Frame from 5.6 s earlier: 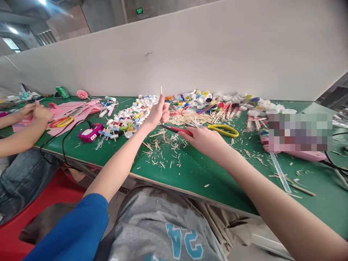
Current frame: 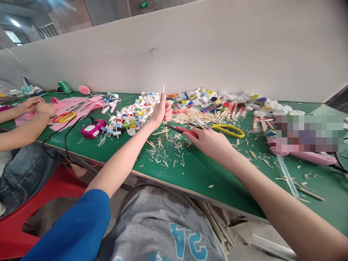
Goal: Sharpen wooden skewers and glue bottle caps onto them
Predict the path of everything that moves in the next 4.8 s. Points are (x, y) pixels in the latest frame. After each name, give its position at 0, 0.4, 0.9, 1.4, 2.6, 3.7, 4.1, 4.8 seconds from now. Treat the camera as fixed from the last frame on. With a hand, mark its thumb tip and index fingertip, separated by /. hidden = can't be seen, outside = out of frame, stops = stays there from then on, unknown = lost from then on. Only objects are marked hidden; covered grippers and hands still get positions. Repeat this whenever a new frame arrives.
red utility knife: (186, 132) (186, 131) (187, 141) (185, 131) (187, 132) stops
right hand: (186, 133)/(194, 139) (182, 131)/(191, 141) (185, 139)/(194, 149) (182, 131)/(191, 140) stops

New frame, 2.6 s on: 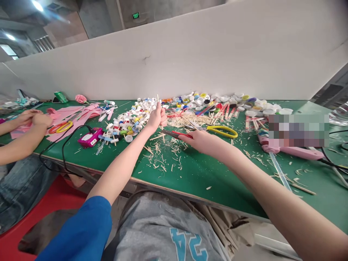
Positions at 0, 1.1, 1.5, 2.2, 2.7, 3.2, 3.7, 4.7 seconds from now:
red utility knife: (183, 136) (182, 136) (182, 136) (182, 136) (183, 137) (181, 139) (185, 145) (182, 135)

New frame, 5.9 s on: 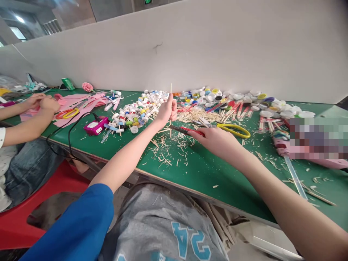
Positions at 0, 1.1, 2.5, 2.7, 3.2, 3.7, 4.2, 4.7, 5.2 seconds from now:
red utility knife: (193, 132) (193, 139) (191, 132) (192, 134) (192, 139) (192, 141) (193, 132) (189, 132) (191, 140)
right hand: (189, 132)/(200, 142) (189, 140)/(197, 147) (188, 133)/(197, 144) (190, 135)/(194, 143) (189, 139)/(198, 149) (190, 142)/(195, 147) (190, 132)/(199, 141) (186, 132)/(195, 142) (186, 138)/(202, 151)

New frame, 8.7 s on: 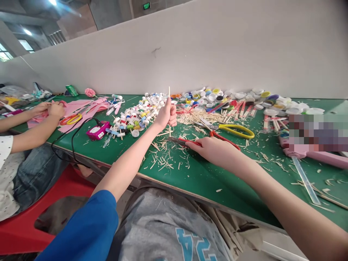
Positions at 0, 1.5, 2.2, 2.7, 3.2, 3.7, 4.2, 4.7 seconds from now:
red utility knife: (191, 143) (191, 145) (189, 133) (190, 138) (190, 142) stops
left hand: (170, 95)/(169, 112) (171, 95)/(170, 112) (177, 97)/(177, 114) (175, 98)/(171, 113) (173, 97)/(170, 111) (170, 94)/(169, 104) (168, 94)/(170, 109) (168, 94)/(174, 103)
right hand: (189, 145)/(194, 149) (189, 144)/(198, 154) (187, 134)/(197, 143) unknown

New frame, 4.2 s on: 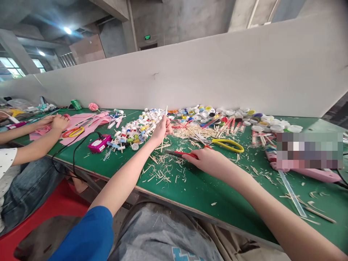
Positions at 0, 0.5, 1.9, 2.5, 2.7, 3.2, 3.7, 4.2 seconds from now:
red utility knife: (187, 155) (187, 155) (188, 149) (189, 148) (187, 149) (186, 150) (186, 151) (186, 159)
right hand: (184, 155)/(196, 165) (186, 155)/(197, 163) (188, 148)/(193, 151) (187, 149)/(180, 140) (187, 150)/(177, 141) (187, 151)/(177, 142) (185, 152)/(175, 142) (186, 162)/(176, 152)

